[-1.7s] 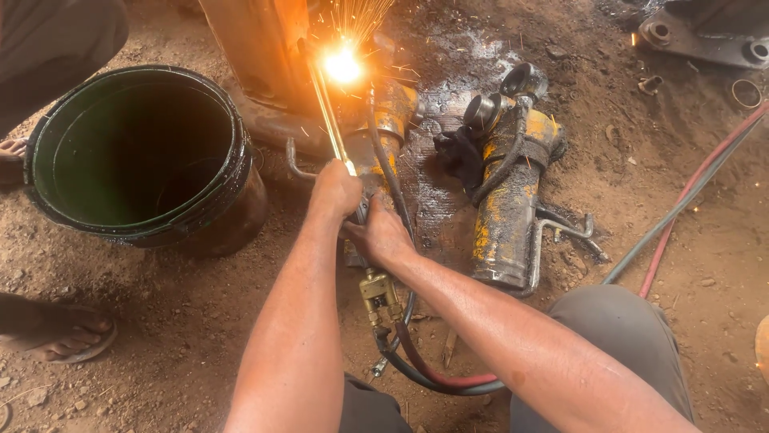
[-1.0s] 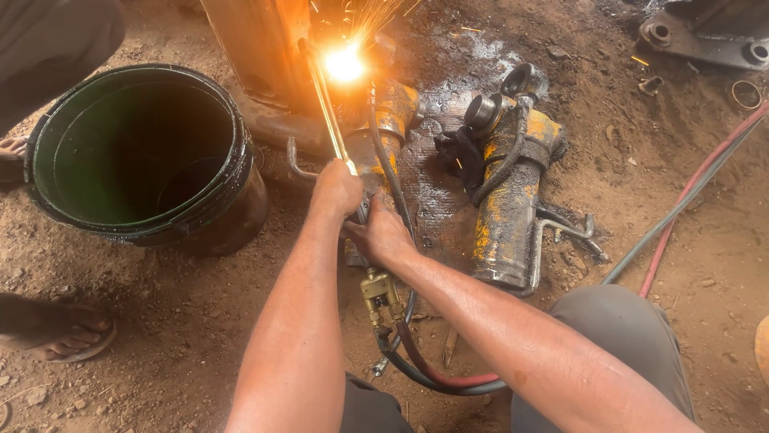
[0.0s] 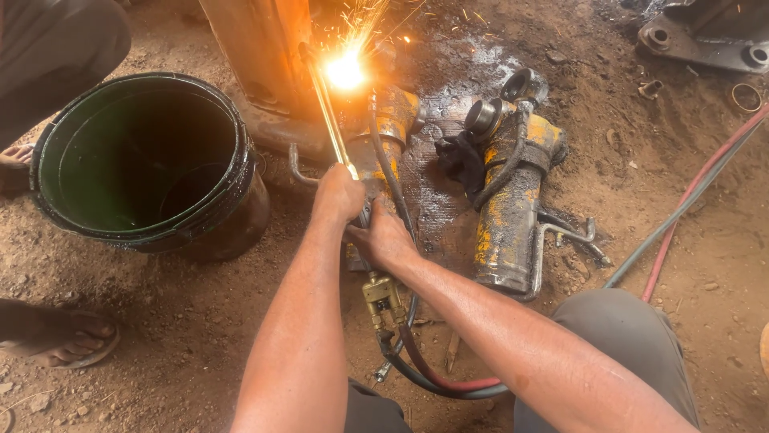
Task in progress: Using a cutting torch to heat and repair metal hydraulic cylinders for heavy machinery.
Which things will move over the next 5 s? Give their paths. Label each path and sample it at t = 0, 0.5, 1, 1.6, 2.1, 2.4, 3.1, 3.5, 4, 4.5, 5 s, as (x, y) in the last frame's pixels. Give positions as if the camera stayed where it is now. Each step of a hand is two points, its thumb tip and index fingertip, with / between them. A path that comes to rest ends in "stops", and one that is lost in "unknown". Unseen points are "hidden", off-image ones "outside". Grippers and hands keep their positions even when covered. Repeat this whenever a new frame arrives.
brass cutting torch with hoses: (362, 209) (363, 208) (363, 208) (364, 208) (372, 204) (407, 194) (486, 211) (480, 215) (514, 200) (563, 189) (493, 200)
left hand: (353, 184)/(350, 179) (353, 185)/(349, 178) (355, 182)/(350, 178) (354, 183)/(349, 177) (368, 171)/(357, 164) (417, 160)/(398, 147) (491, 201)/(467, 196) (488, 206)/(467, 205) (512, 167)/(491, 160) (476, 87)/(466, 94) (496, 160)/(460, 162)
right hand: (342, 230)/(377, 210) (341, 227)/(381, 200) (342, 229)/(385, 196) (342, 230)/(377, 205) (353, 222)/(387, 196) (396, 192)/(404, 187) (485, 215)/(478, 214) (478, 219)/(471, 221) (501, 206)/(500, 196) (542, 194)/(544, 186) (498, 201)/(490, 192)

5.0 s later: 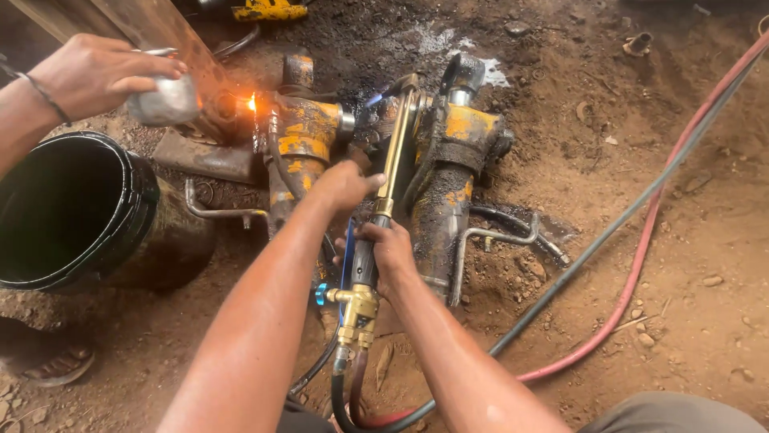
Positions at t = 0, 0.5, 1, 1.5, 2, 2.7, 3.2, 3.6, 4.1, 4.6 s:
left hand: (383, 178)/(360, 181) (395, 194)/(375, 204) (386, 214)/(371, 218) (386, 216)/(371, 214) (387, 218)/(370, 207) stops
right hand: (361, 229)/(363, 218) (353, 246)/(354, 233) (355, 245)/(354, 245) (359, 245)/(351, 243) stops

